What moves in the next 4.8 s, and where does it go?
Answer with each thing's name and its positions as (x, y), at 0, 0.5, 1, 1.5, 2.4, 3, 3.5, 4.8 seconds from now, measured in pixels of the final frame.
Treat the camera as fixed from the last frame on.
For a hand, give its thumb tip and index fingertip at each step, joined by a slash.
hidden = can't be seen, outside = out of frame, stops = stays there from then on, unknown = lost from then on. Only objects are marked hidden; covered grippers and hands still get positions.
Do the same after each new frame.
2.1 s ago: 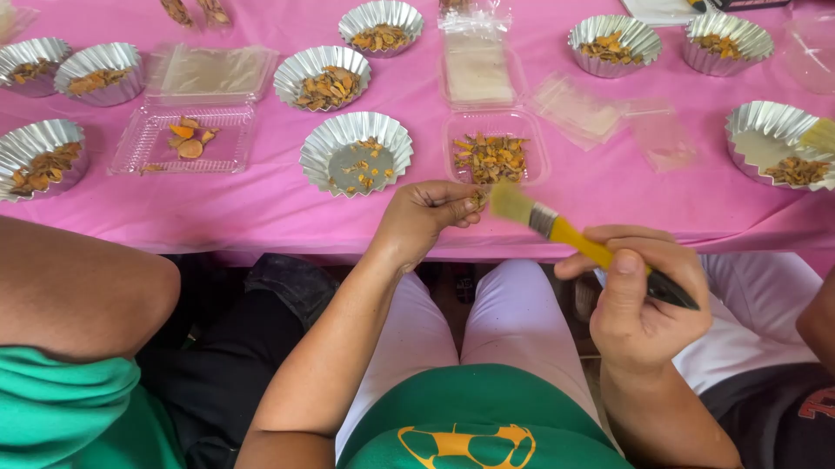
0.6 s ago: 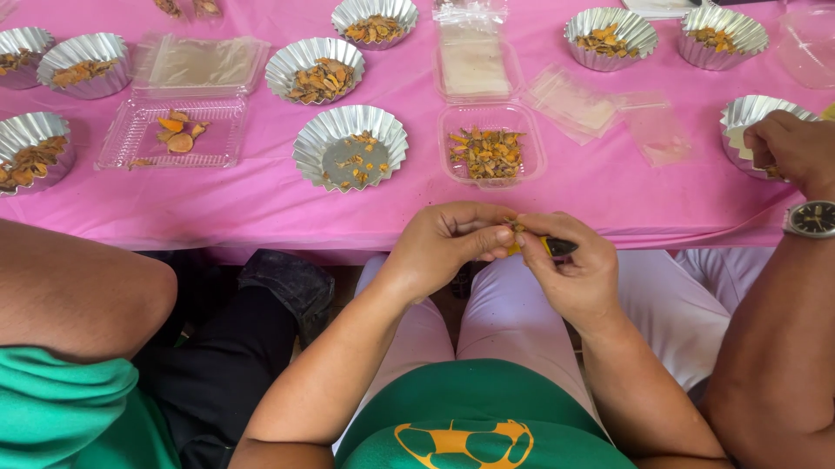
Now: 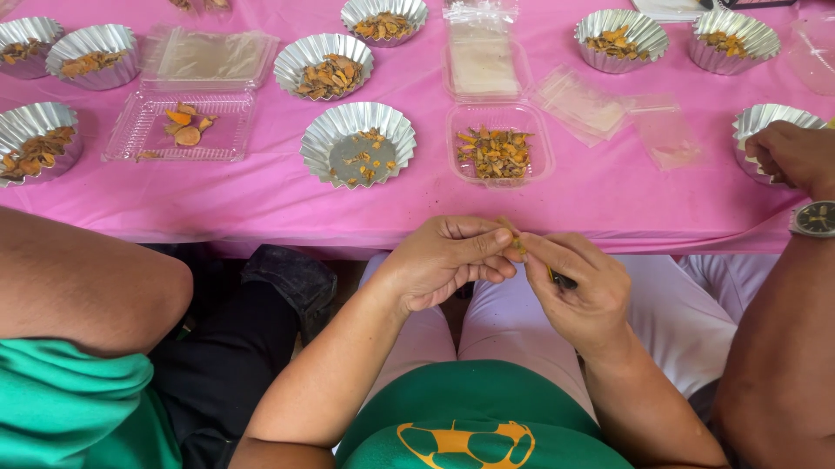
yellow paintbrush with black handle tip: (556, 274) (553, 261) (601, 284) (610, 251) (595, 273) (572, 257) (642, 276) (629, 275)
dried turmeric slice: (514, 238) (509, 240) (489, 218) (494, 219) (488, 216) (485, 213) hidden hidden
left hand: (508, 237)/(519, 236) (501, 236)/(507, 229) (484, 217)/(490, 214) (489, 217)/(494, 215) (484, 215)/(490, 212) (483, 217)/(492, 215) (484, 146)/(477, 154) (354, 141)/(368, 141)
right hand: (530, 244)/(517, 241) (539, 250)/(543, 229) (622, 272)/(610, 272) (650, 267)/(638, 256) (613, 265)/(603, 270) (594, 252)/(584, 247) (675, 257)/(666, 272) (659, 263)/(659, 273)

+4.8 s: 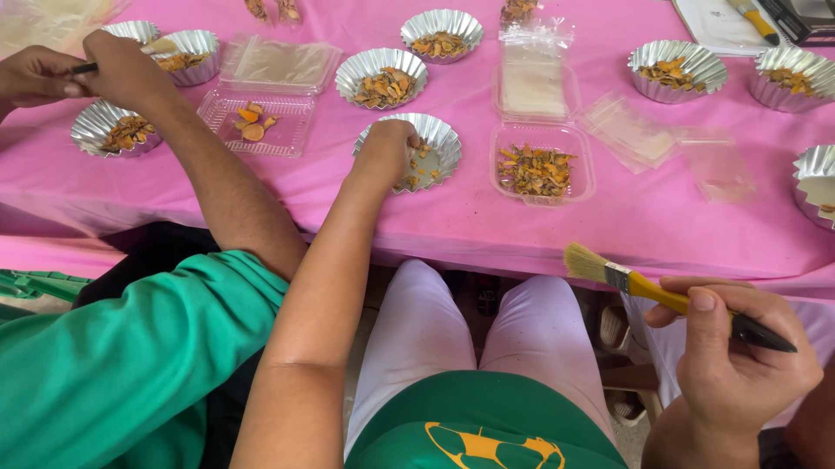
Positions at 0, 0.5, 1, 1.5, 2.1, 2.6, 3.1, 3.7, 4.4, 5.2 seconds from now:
yellow paintbrush with black handle tip: (668, 298) (646, 281) (562, 195) (566, 222) (598, 212) (535, 249) (542, 251) (575, 276) (591, 280) (670, 287)
dried turmeric slice: hidden hidden hidden (486, 186) (496, 191) (527, 204) (540, 216) (556, 230) (544, 236) (538, 217)
left hand: (402, 149)/(415, 149) (404, 147)/(419, 138) (468, 180)/(477, 165) (484, 187)/(482, 150) (494, 191)/(488, 150) (519, 201)/(525, 144) (538, 210)/(581, 186) (556, 244)/(558, 222) (544, 244)/(544, 234) (539, 224)/(537, 220)
right hand: (701, 289)/(700, 299) (680, 270)/(668, 282) (598, 184)/(587, 190) (584, 202)/(580, 213) (640, 204)/(627, 209) (544, 221)/(538, 210) (547, 220)/(547, 212) (563, 240)/(561, 235) (587, 271)/(594, 256) (688, 278)/(694, 276)

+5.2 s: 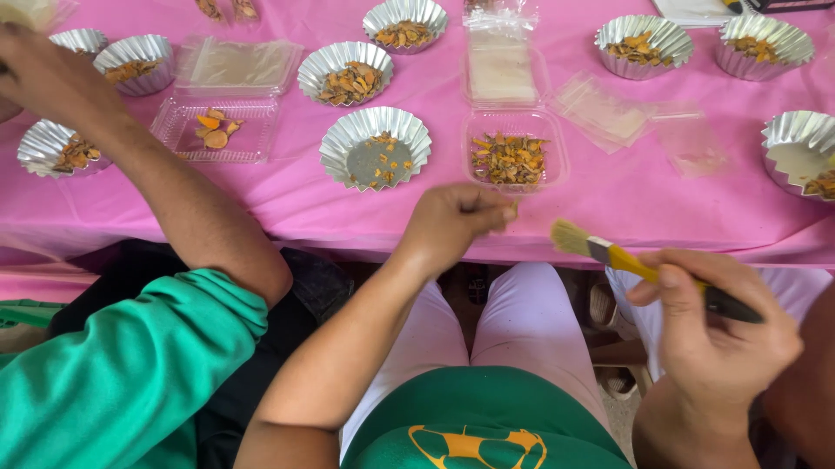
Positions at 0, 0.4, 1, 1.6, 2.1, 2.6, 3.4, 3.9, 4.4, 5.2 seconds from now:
yellow paintbrush with black handle tip: (646, 270) (662, 276) (651, 278) (650, 277) (599, 256) (594, 250) (596, 257) (538, 261) (580, 269) (653, 296)
small orange turmeric chip: hidden hidden hidden hidden (463, 189) (486, 207) (493, 207) (521, 224) (564, 240) (521, 230)
left hand: (514, 213)/(512, 209) (509, 144)/(490, 150) (357, 154)/(366, 155) (407, 141)/(405, 146) (461, 195)/(467, 171) (480, 211)/(484, 158) (487, 212)/(486, 152) (514, 228)/(521, 169) (538, 243)/(548, 219) (518, 232)/(510, 254)
right hand: (663, 259)/(670, 257) (685, 261)/(687, 260) (668, 260)/(671, 260) (678, 263)/(671, 259) (629, 247)/(614, 242) (615, 241)/(602, 233) (630, 250)/(612, 243) (542, 244)/(545, 224) (577, 244)/(572, 249) (687, 277)/(668, 278)

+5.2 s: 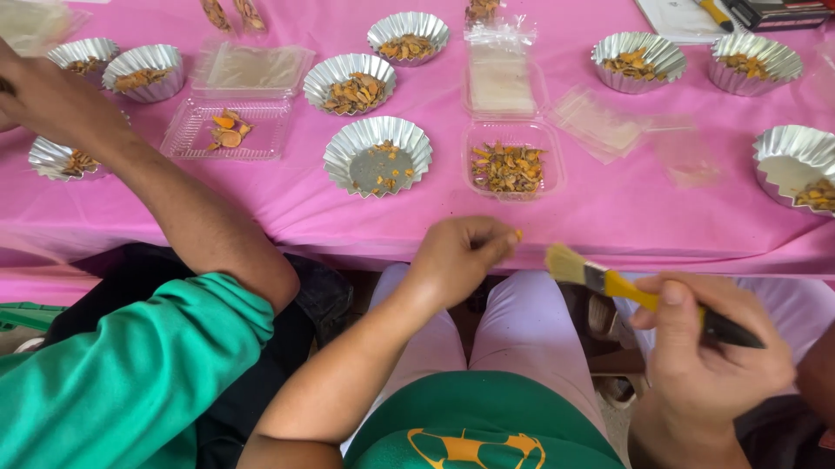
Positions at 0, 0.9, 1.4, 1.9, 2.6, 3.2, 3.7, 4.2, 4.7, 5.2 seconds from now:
yellow paintbrush with black handle tip: (645, 298) (641, 295) (646, 293) (600, 253) (587, 215) (607, 230) (690, 241) (696, 251) (694, 253) (700, 259)
left hand: (515, 236)/(507, 258) (373, 189)/(387, 179) (368, 171)/(379, 175) (409, 165)/(413, 160) (459, 181)/(466, 175) (511, 169)/(517, 144) (515, 190)/(504, 191) (520, 201)/(513, 210) (515, 207)/(499, 219) (512, 194)/(504, 206)
right hand: (677, 280)/(659, 281) (664, 272)/(663, 275) (672, 270)/(669, 274) (638, 249)/(617, 244) (622, 201)/(616, 210) (638, 212)/(630, 224) (738, 226)/(717, 239) (747, 241)/(728, 246) (748, 243)/(731, 246) (754, 250)/(738, 251)

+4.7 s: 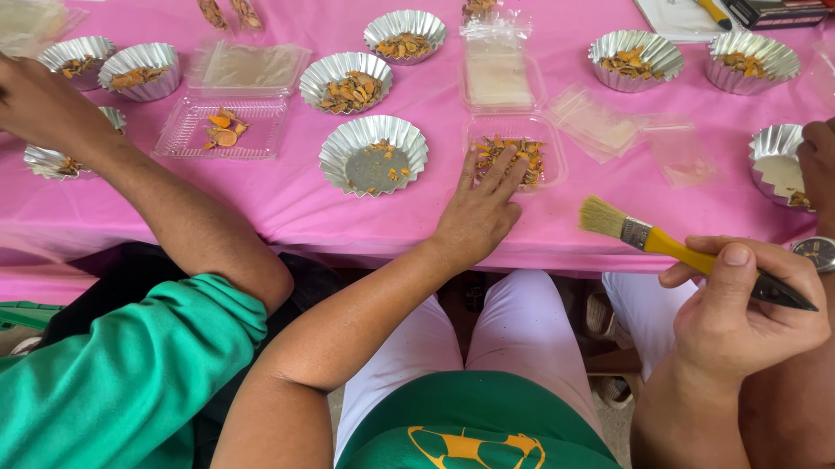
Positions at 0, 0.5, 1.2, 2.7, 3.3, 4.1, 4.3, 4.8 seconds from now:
yellow paintbrush with black handle tip: (688, 255) (694, 261) (702, 266) (677, 263) (493, 178) (505, 197) (531, 223) (484, 266)
small orange turmeric chip: hidden hidden hidden hidden (404, 151) (436, 175) (445, 183) (481, 221)
left hand: (513, 208)/(496, 220) (509, 196)/(501, 207) (500, 202)/(505, 207) (370, 140)/(387, 139) (399, 153)/(400, 147) (437, 179)/(440, 168) (439, 186)/(441, 176) (489, 226)/(498, 213)
right hand: (741, 245)/(725, 248) (747, 252)/(732, 253) (758, 263)/(738, 261) (726, 255)/(703, 253) (525, 176)/(512, 172) (529, 188)/(515, 190) (548, 200)/(534, 208) (489, 220)/(491, 220)

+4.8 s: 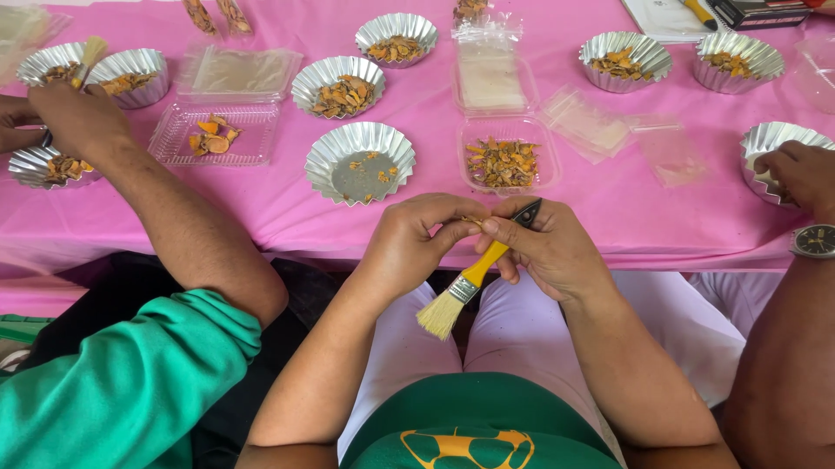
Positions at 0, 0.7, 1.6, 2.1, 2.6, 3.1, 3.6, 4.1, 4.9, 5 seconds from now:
yellow paintbrush with black handle tip: (480, 267) (502, 256) (517, 253) (560, 260) (575, 242) (577, 250) (514, 264) (514, 257) (531, 199) (529, 219)
small orange turmeric chip: (476, 221) (502, 222) (491, 232) (478, 200) (475, 195) (480, 199) (508, 223) (508, 221) hidden hidden
left hand: (484, 226)/(493, 213) (473, 228)/(478, 218) (486, 236)/(488, 224) (476, 201)/(475, 204) (470, 196)/(475, 191) (474, 202)/(476, 195) (507, 222)/(509, 210) (508, 225)/(508, 210) (481, 209)/(484, 202) (481, 206)/(487, 201)
right hand: (484, 220)/(486, 220) (505, 228)/(504, 216) (510, 246)/(510, 223) (575, 247)/(564, 249) (607, 244)/(590, 234) (605, 229)/(593, 233) (516, 228)/(512, 217) (519, 233)/(514, 230) (525, 163)/(520, 162) (516, 189)/(513, 178)

